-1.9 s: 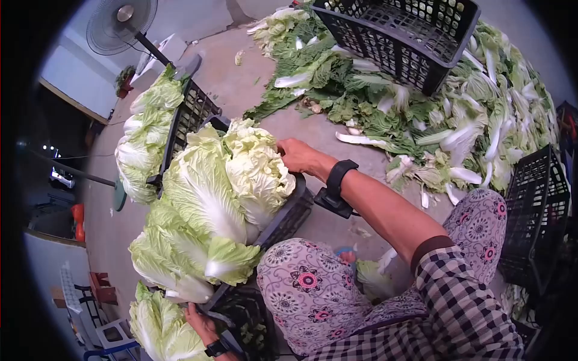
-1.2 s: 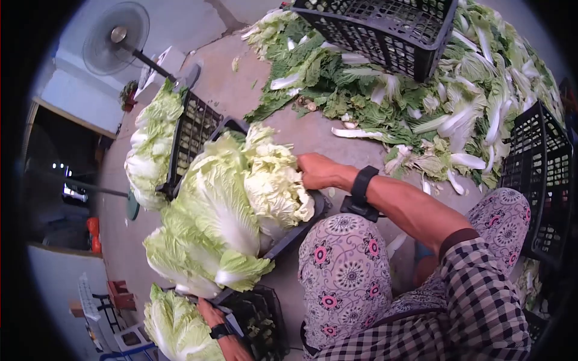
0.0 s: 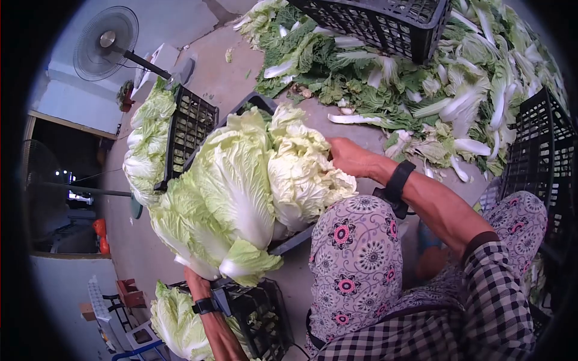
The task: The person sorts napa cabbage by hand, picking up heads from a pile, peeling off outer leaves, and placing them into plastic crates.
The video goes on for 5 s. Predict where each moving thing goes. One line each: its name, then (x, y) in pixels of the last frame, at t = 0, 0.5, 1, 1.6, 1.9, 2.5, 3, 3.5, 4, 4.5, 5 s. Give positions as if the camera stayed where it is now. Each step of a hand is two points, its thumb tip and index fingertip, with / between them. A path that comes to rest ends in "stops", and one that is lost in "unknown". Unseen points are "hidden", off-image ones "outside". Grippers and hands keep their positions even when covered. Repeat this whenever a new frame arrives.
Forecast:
dark plastic crate of cabbages: (262, 212) (324, 169) (318, 149) stops
slim pale napa cabbage: (181, 239) (181, 239) (181, 239) (181, 239) (218, 141) (463, 75) hidden (557, 200) (550, 226) stops
left hand: (189, 256)/(192, 253) (210, 167)/(217, 163) (207, 179)/(206, 173) (209, 214)/(202, 206) (235, 187)/(211, 174) (327, 250)/(265, 0) (522, 218)/(505, 149) (453, 177)/(434, 148) (440, 186)/(420, 157) (374, 228)/(366, 188) (251, 176)/(229, 159)
right hand: (318, 167)/(316, 153) (400, 118)/(396, 108) (492, 155)/(488, 139) (528, 165)/(507, 127) (481, 182)/(471, 159) unknown

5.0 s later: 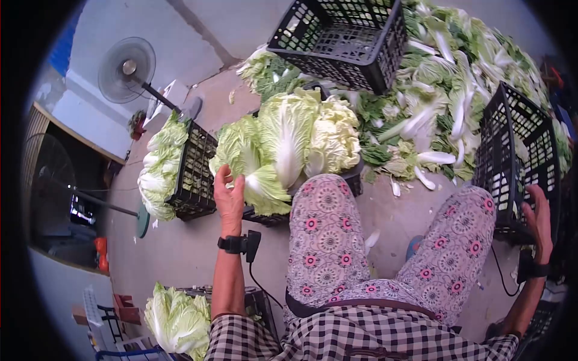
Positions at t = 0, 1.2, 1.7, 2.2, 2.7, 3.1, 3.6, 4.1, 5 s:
medium green napa cabbage: (242, 158) (236, 142) (416, 119) (397, 122) (481, 110) (546, 175) hidden hidden (554, 188)
large broad-leaved napa cabbage: (289, 134) (289, 134) (289, 134) (289, 134) (289, 134) (289, 134) (289, 134) (286, 135) (420, 156)
left hand: (239, 177)/(226, 167) (208, 153)/(239, 141) (364, 135)/(350, 114) (395, 140)/(373, 117) (406, 144)/(396, 124) (297, 145)/(297, 136) (267, 179)/(258, 170) (287, 172)/(263, 156) (417, 172)/(436, 103)
right hand: (528, 207)/(532, 189) (395, 139)/(389, 95) (414, 164)/(414, 88) (414, 165)/(407, 97) (497, 132)/(491, 98) (550, 178)/(558, 165) (539, 184)/(544, 176) (492, 123)/(490, 105) (434, 193)/(434, 119)

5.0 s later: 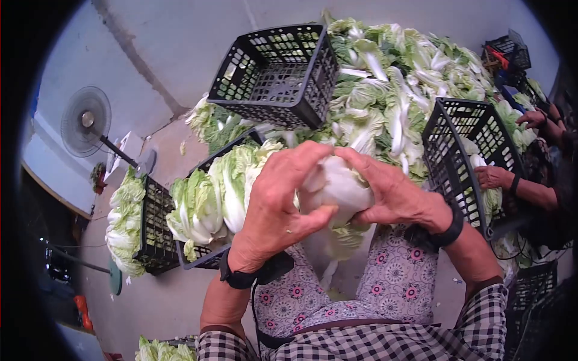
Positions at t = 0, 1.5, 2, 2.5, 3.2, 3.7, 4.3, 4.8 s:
large broad-leaved napa cabbage: (334, 191) (439, 128) (504, 161) (504, 155) hidden hidden hidden hidden
crinkled yellowish napa cabbage: (266, 158) (266, 158) (266, 158) (266, 158) (266, 158) (263, 181) stops
left hand: (325, 210)/(324, 146) (311, 184)/(324, 171) (313, 183)/(318, 178) (318, 184)/(323, 180) (273, 213)/(251, 172) (257, 195)/(248, 178) (186, 226)/(170, 228) (174, 229)/(172, 230)
right hand: (357, 221)/(339, 155) (473, 124)/(449, 110) (507, 158)/(518, 151) (510, 157)/(521, 145) (373, 107)/(369, 89) (315, 144)/(310, 131) (332, 160)/(329, 147) (332, 169)/(334, 153)

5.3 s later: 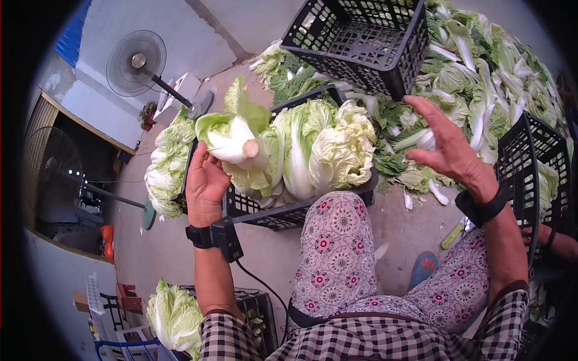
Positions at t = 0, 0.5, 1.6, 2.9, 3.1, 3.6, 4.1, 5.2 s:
small loose-leaved napa cabbage: (237, 140) (384, 137) (469, 107) hidden hidden hidden hidden hidden
small compact napa cabbage: (271, 158) (271, 158) (271, 158) (257, 148) (248, 127) (469, 127) (563, 116) hidden
left hand: (203, 141)/(217, 134) (369, 131)/(337, 97) (463, 160)/(450, 127) (256, 161)/(256, 161) (236, 143)/(257, 139) (469, 186)/(438, 130) (395, 173)/(393, 159) (380, 167)/(382, 160)
right hand: (412, 154)/(410, 99) (422, 161)/(429, 111) (505, 138)/(499, 96) (538, 133)/(540, 122) (523, 127)/(528, 105) (486, 153)/(452, 131) unknown

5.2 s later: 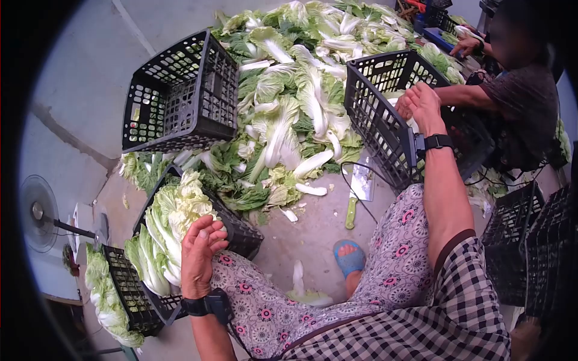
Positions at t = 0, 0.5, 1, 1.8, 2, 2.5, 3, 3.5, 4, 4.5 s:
large white-ribbed napa cabbage: (167, 230) (167, 230) (175, 234) (131, 242) (131, 221) (234, 181) (213, 204) (212, 214) (358, 52) (445, 69)
left hand: (204, 228)/(211, 217) (156, 259)/(148, 252) (196, 257)/(171, 253) (124, 272)/(138, 258) (118, 262)/(137, 245) (175, 241)/(220, 223) (199, 235)/(206, 199) (150, 231)/(185, 196) (191, 228)/(201, 211) (206, 223)/(214, 214)
right hand: (417, 82)/(415, 84) (366, 70)/(360, 69) (350, 79)/(346, 77) (310, 104)/(310, 90) (271, 146)/(259, 77) (263, 199)/(236, 147) (250, 222)/(231, 133) (233, 220)/(214, 178) (390, 49)/(389, 24) (443, 80)/(463, 61)

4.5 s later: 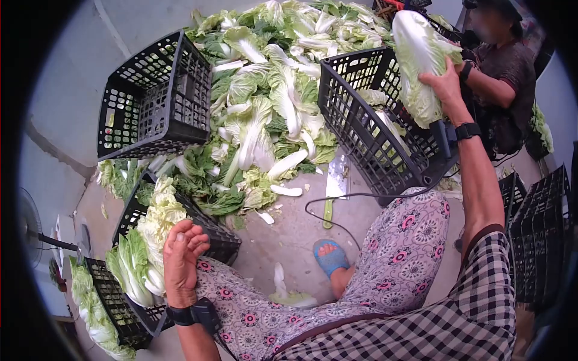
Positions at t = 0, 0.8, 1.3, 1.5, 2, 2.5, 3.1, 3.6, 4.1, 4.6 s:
napa cabbage with bright green leaves: (129, 269) (129, 269) (129, 269) (129, 269) (129, 269) (129, 269) (130, 273) (89, 240) (163, 172) (167, 191)
left hand: (180, 233)/(188, 222) (181, 237)/(189, 226) (125, 278)/(125, 268) (139, 297)/(126, 294) (146, 296)/(126, 288) (147, 302)/(133, 297) (132, 292)/(138, 291) (92, 278)/(75, 272) (107, 245)/(68, 189) (150, 213)/(146, 192)
right hand: (422, 76)/(443, 57) (312, 25)/(311, 12) (142, 185)/(138, 164) (150, 191)/(152, 168) (173, 185)/(173, 168) (175, 195)/(176, 171) (178, 196)/(178, 174) (159, 184)/(149, 150) (155, 188)/(145, 147) (174, 215)/(162, 179)

